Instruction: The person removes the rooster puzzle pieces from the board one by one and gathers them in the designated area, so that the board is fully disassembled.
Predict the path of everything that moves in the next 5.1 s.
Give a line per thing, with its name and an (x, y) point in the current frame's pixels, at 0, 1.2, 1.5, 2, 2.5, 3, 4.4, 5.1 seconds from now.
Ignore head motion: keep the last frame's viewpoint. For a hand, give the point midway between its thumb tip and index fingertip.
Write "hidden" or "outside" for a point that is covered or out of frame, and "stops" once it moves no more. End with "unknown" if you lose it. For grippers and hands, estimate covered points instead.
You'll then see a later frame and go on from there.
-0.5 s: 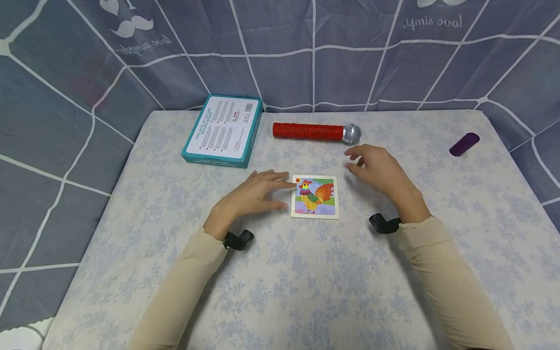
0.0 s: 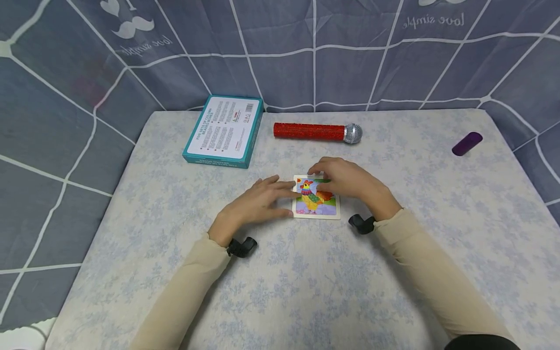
right hand: (311, 182) (303, 186) (301, 187) (302, 188) (299, 187) (300, 187) (303, 187) (304, 186)

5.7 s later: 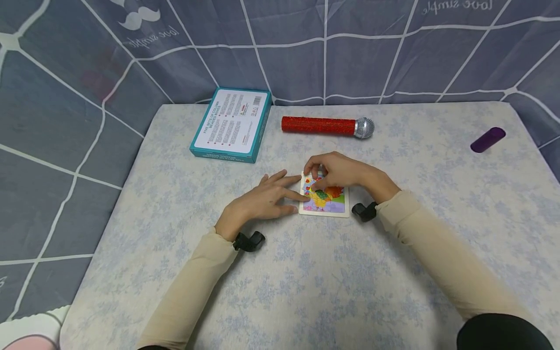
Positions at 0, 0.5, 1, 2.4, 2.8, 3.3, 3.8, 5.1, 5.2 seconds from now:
puzzle piece with red sun and rooster head: (311, 182) (310, 183) (338, 179) (365, 181) stops
right hand: (307, 183) (306, 179) (333, 170) (358, 173) (358, 173) (359, 173) (345, 169) (316, 181) (317, 181)

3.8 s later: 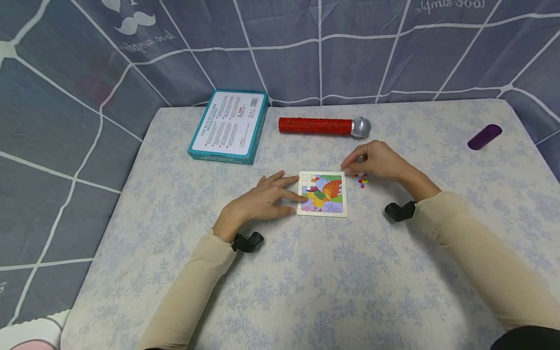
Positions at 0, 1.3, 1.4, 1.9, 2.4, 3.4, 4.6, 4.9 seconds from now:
blue puzzle piece with red comb: (321, 180) (319, 179) (320, 179) (320, 180) (320, 180) (318, 181) (323, 177) (343, 178)
right hand: (342, 169) (314, 182) (314, 182) (318, 174) (316, 180) (319, 185) (325, 172) (344, 171)

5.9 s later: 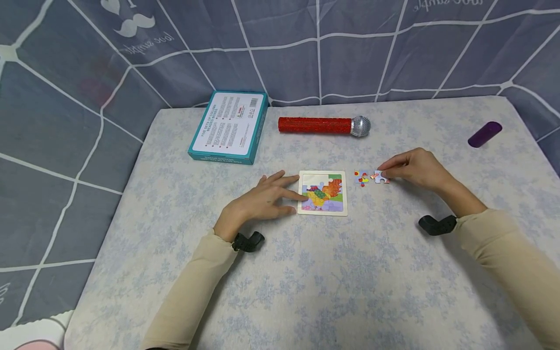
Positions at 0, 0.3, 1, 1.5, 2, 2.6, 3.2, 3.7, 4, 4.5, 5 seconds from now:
green and orange tail puzzle piece: (335, 182) (335, 182) (335, 182) (335, 182) (335, 182) (336, 181) (337, 180) (337, 180) (335, 181) (348, 177) (388, 178)
right hand: (378, 171) (378, 171) (379, 173) (366, 166) (332, 179) (333, 184) (332, 182) (333, 180) (330, 176) (345, 170) (383, 168)

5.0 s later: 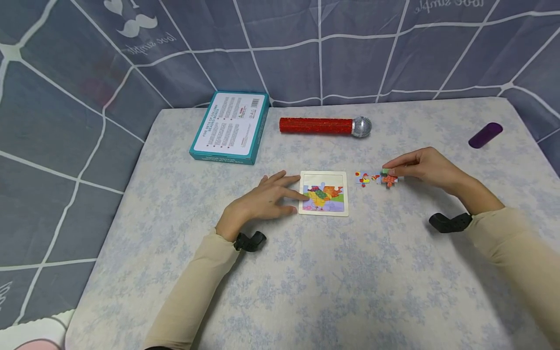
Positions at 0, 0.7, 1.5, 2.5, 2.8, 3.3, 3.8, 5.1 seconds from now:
green and orange tail puzzle piece: (389, 179) (403, 180) stops
right hand: (384, 169) (398, 172) (397, 171) (375, 168) (343, 175) (315, 187) stops

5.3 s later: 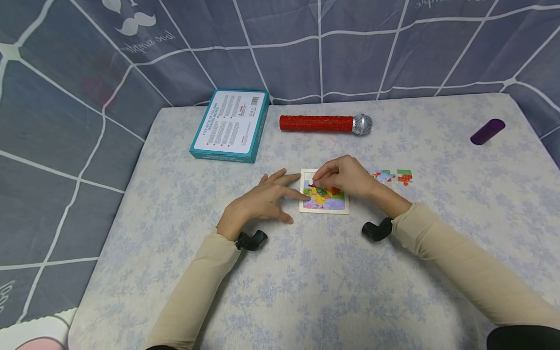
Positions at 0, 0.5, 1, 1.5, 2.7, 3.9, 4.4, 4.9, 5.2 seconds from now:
puzzle piece with rooster breast: (312, 188) (336, 191) (362, 195) (366, 194) (366, 194) hidden hidden hidden hidden
right hand: (314, 182) (339, 186) (364, 190) (367, 190) (367, 190) (329, 184) (327, 189) stops

